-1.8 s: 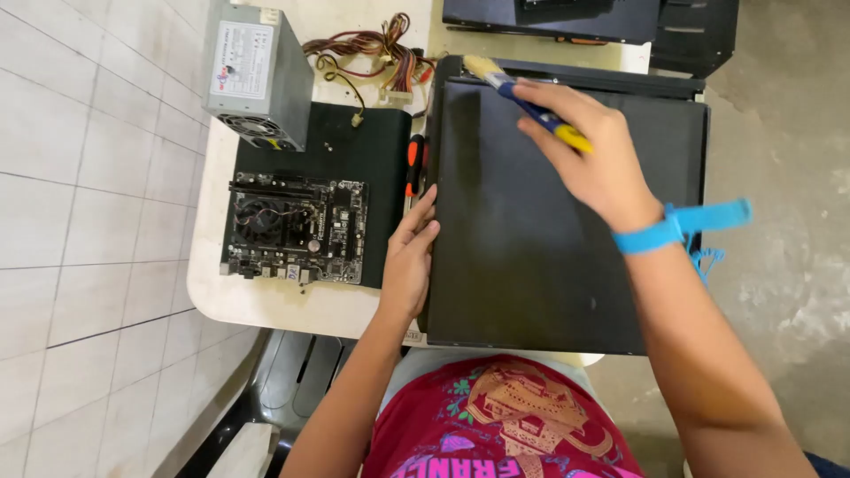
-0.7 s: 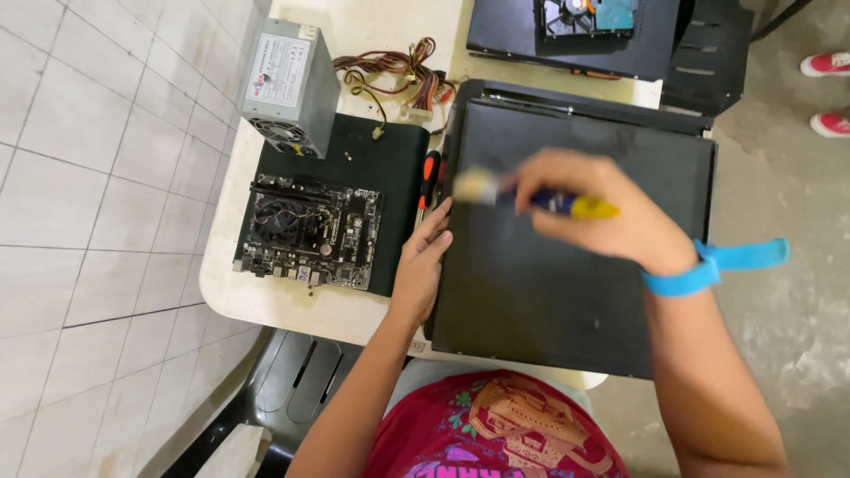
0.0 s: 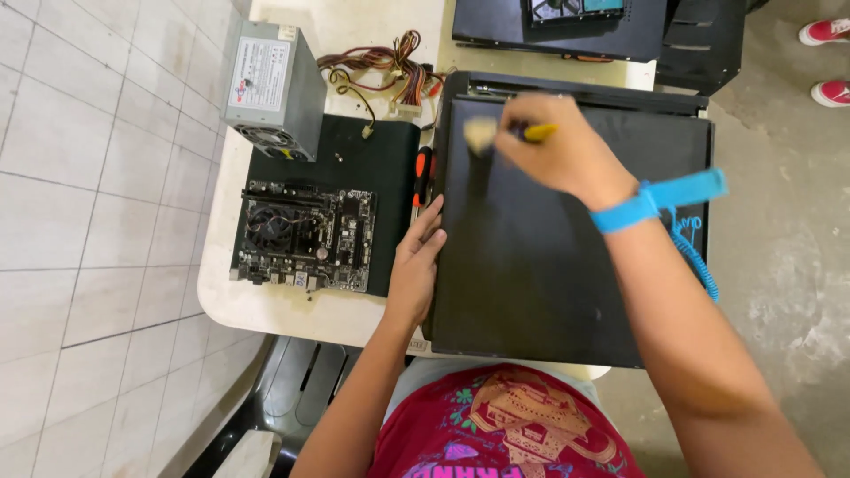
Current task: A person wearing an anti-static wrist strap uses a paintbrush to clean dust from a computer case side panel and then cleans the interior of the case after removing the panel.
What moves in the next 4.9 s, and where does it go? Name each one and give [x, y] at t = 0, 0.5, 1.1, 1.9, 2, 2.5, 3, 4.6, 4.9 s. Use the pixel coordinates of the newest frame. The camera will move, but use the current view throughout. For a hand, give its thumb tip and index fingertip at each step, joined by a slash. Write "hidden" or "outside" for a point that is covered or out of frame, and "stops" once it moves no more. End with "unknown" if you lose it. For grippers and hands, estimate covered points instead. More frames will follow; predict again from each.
blue and yellow paintbrush: [510, 133] [496, 168] [535, 109] [504, 147] [542, 143] [694, 170] [593, 153] [529, 246] [686, 140]
right hand: [501, 135]/[509, 149] [481, 175]/[493, 194] [524, 103]/[515, 116] [487, 159]/[479, 154] [525, 149]/[522, 147] [682, 170]/[681, 162] [580, 159]/[574, 154] [514, 256]/[517, 241] [665, 141]/[670, 133]

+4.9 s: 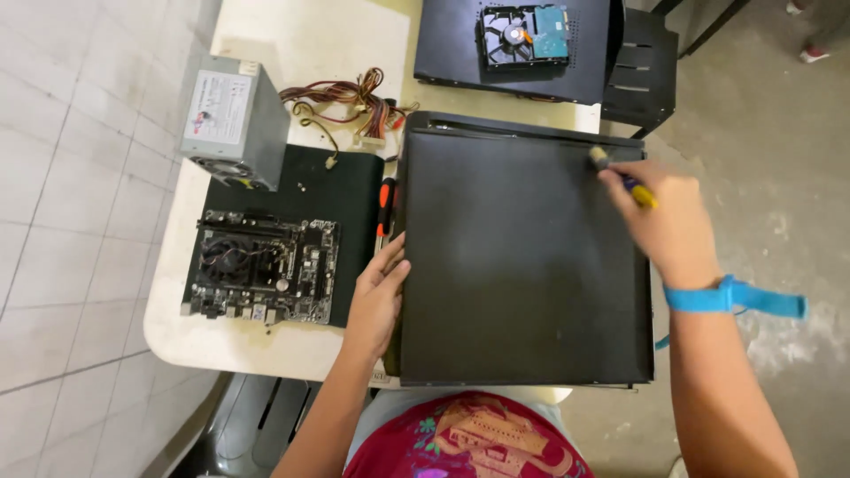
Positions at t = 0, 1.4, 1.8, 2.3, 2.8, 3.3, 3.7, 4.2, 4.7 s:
blue and yellow paintbrush: [624, 178] hidden [474, 155] [466, 385] [444, 297] [463, 349] [463, 392] [493, 375] [484, 395]
black computer case side panel: [526, 260] [528, 249] [525, 248] [523, 246] stops
left hand: [406, 261]/[406, 234] [404, 256]/[400, 230] [383, 241]/[410, 227] [380, 242]/[410, 230] [380, 250]/[400, 221] [404, 252]/[408, 224] stops
right hand: [606, 178]/[611, 171] outside [457, 161]/[458, 148] [483, 405]/[434, 394] [443, 313]/[437, 317] [454, 360]/[452, 365] [451, 403]/[448, 411] [474, 386]/[487, 395] [462, 412]/[466, 404]

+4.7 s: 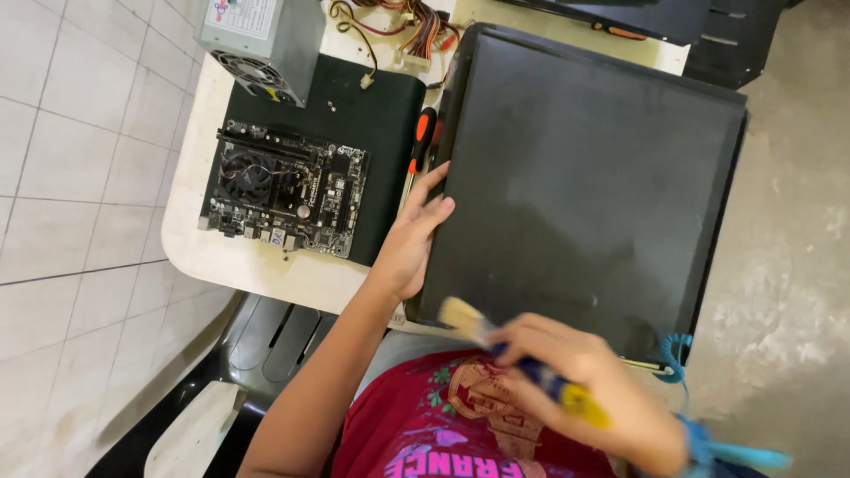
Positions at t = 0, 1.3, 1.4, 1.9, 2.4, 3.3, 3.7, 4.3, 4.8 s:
blue and yellow paintbrush: [523, 362] [512, 315] [542, 320] [536, 357] [556, 394] [679, 376] [616, 364] [691, 401] [675, 359]
right hand: [496, 377]/[501, 369] [497, 306]/[492, 318] [523, 308]/[528, 331] [513, 351]/[504, 342] [531, 413]/[529, 379] [670, 365]/[646, 376] [605, 363]/[586, 360] [675, 397]/[669, 394] [666, 358]/[640, 357]

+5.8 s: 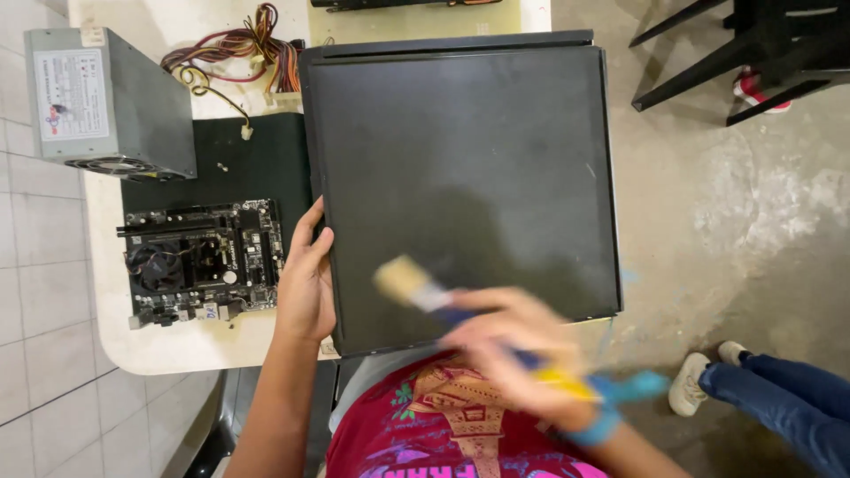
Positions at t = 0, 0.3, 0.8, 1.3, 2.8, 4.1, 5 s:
blue and yellow paintbrush: [481, 331] [509, 270] [416, 320] [640, 162] [479, 187] [525, 77] [535, 89]
left hand: [326, 231]/[326, 200] [315, 226]/[326, 199] [295, 224]/[336, 202] [278, 224]/[342, 209] [320, 231]/[336, 206] [343, 255]/[339, 207] [341, 260]/[338, 207]
right hand: [473, 335]/[455, 344] [499, 270]/[481, 291] [398, 328]/[386, 336] [623, 143]/[618, 158] [461, 183]/[440, 208] [509, 78]/[511, 67] [523, 90]/[522, 79]

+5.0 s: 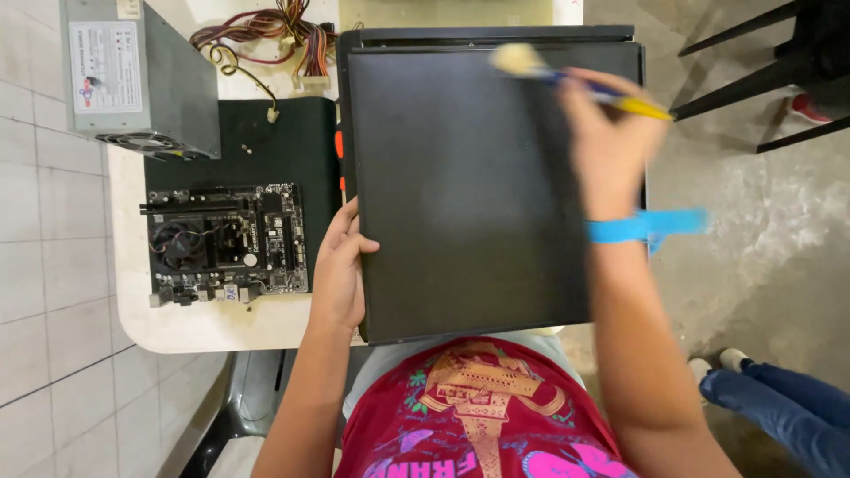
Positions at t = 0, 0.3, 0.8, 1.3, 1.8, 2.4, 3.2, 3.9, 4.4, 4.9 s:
blue and yellow paintbrush: [582, 85] [697, 70] [685, 39] [696, 40] [647, 158] [739, 93] [709, 219] [708, 308] [679, 320] [726, 355]
left hand: [374, 248]/[371, 195] [375, 248]/[374, 195] [390, 237]/[377, 196] stops
right hand: [569, 85]/[569, 75] [680, 49]/[697, 61] [673, 22]/[682, 26] [677, 32]/[686, 45] [632, 152]/[656, 156] [704, 79]/[712, 95] [687, 214]/[682, 211] [681, 307]/[673, 311] [668, 337]/[654, 324] [694, 359]/[676, 350]

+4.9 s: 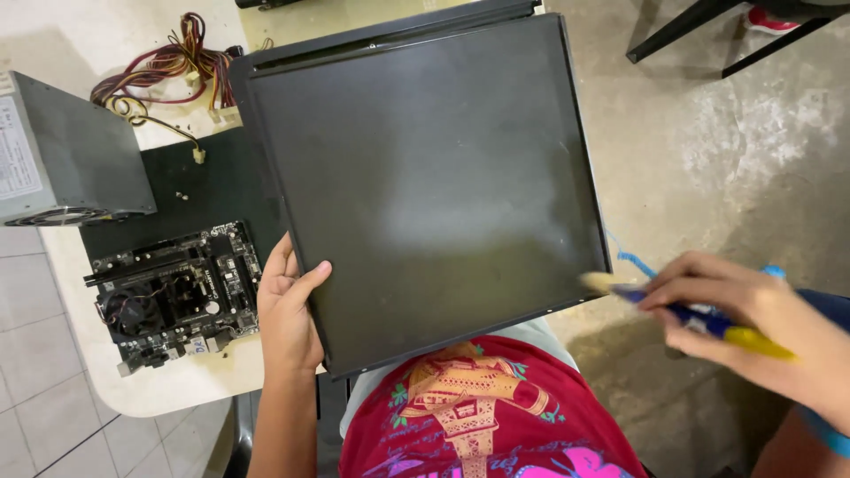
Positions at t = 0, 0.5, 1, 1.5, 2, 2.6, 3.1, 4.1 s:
blue and yellow paintbrush: [687, 315] [698, 314] [639, 248] [629, 285] [543, 108] [516, 70] [686, 92] [637, 44]
black computer case side panel: [432, 190] [432, 187] [435, 188] [445, 206] [438, 195] [438, 193] [440, 186] [439, 183]
right hand: [656, 325]/[639, 317] [666, 309]/[661, 315] [618, 251]/[630, 268] [608, 293]/[620, 314] [531, 118]/[542, 120] [502, 72]/[513, 69] [635, 81]/[628, 115] [639, 5]/[617, 47]

